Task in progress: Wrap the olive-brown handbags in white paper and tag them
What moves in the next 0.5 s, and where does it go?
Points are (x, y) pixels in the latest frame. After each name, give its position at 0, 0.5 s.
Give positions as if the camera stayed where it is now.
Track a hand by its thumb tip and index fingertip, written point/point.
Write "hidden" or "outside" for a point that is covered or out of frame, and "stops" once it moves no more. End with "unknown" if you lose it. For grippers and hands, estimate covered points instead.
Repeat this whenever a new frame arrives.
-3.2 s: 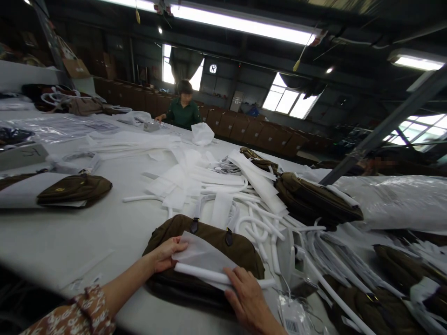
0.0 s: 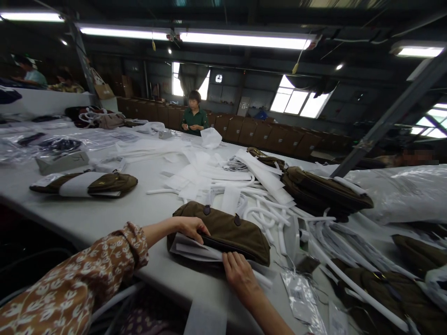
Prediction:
white wrapping sheet with foam tube: (213, 255) (226, 262)
left hand: (200, 245)/(209, 241) (205, 269)/(215, 244)

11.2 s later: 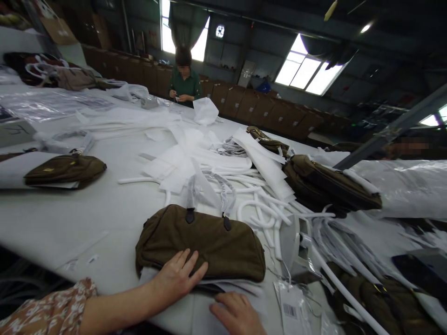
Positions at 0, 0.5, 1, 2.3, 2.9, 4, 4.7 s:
white wrapping sheet with foam tube: (210, 285) (210, 285) (210, 285) (210, 285) (210, 285) (210, 285) (195, 292)
long white paper strip: (205, 191) (213, 190) (213, 198) (220, 190) (207, 258) (201, 261) (200, 256)
left hand: (193, 273)/(205, 264) (194, 270)/(209, 260) (192, 281)/(206, 272) (193, 286)/(207, 277) unknown
right hand: (212, 327)/(215, 307) outside (226, 294)/(221, 288) (228, 176)/(229, 184) (225, 292)/(213, 272) (196, 296)/(199, 263) (205, 283)/(203, 263)

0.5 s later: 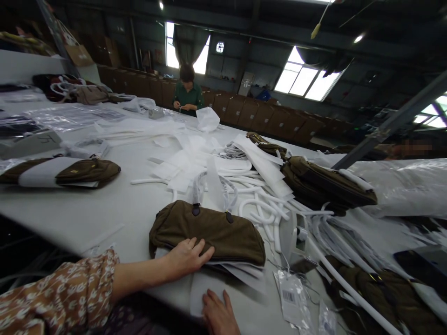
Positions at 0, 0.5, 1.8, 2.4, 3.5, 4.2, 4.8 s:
olive-brown handbag: (207, 237) (207, 237) (207, 237) (207, 237) (206, 245) stops
white wrapping sheet with foam tube: (220, 267) (220, 267) (220, 267) (220, 267) (220, 267) (202, 270) (157, 276)
long white paper strip: (215, 186) (216, 192) (221, 185) (211, 239) (206, 246) (205, 241) (209, 250)
left hand: (200, 255)/(213, 247) (199, 266)/(211, 258) (199, 270)/(212, 261) unknown
right hand: (206, 312)/(200, 311) (228, 271)/(224, 268) (228, 174)/(230, 181) (227, 267)/(216, 251) (202, 277)/(205, 249) (210, 266)/(208, 248) (212, 304)/(200, 302)

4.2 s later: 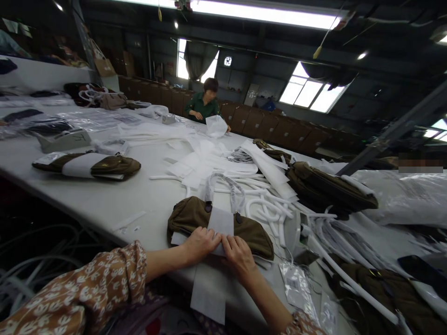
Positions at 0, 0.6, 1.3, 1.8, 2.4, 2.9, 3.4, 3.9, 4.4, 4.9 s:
white wrapping sheet with foam tube: (218, 251) (179, 255) stops
long white paper strip: (221, 228) (224, 235) (222, 239) (220, 244) (221, 242) (222, 238) (221, 236) (221, 241) stops
left hand: (213, 245)/(218, 239) (213, 247)/(220, 239) (204, 257)/(219, 250) (198, 261)/(208, 246) (203, 266)/(214, 257) (213, 255)/(214, 253) (215, 278)/(225, 253) (222, 286)/(226, 260) stops
right hand: (224, 252)/(222, 235) (227, 280)/(217, 278) (225, 286)/(229, 253) (247, 281)/(232, 265) (242, 273)/(234, 266) (227, 256)/(223, 257) (228, 244)/(227, 246) (320, 255)/(318, 254) (313, 243)/(317, 251) (311, 265)/(309, 274)

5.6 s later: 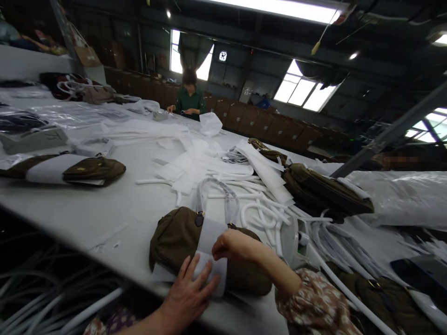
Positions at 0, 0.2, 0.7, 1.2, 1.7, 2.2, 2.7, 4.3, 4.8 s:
olive-brown handbag: (210, 253) (210, 253) (210, 253) (210, 253) (210, 253) (210, 253) (210, 253) (193, 216) (182, 265)
white wrapping sheet with foam tube: (164, 274) (164, 274) (164, 274) (164, 274) (164, 274) (164, 274) (164, 274) hidden (103, 260)
long white paper strip: (212, 254) (211, 254) (213, 253) (212, 255) (211, 256) (212, 255) (210, 255) (149, 220) (178, 263)
left hand: (206, 297)/(218, 277) (209, 299)/(218, 277) (209, 289)/(218, 277) (212, 299)/(219, 282) (211, 298)/(219, 283) (211, 298)/(219, 283) (209, 293)/(219, 279) (248, 241)/(269, 227) (167, 258)/(169, 244)
right hand: (218, 257)/(215, 262) (201, 246)/(200, 247) (228, 229)/(229, 231) (317, 256)/(315, 259) (316, 266)/(314, 271) (315, 286)/(313, 294) (243, 267)/(240, 271) unknown

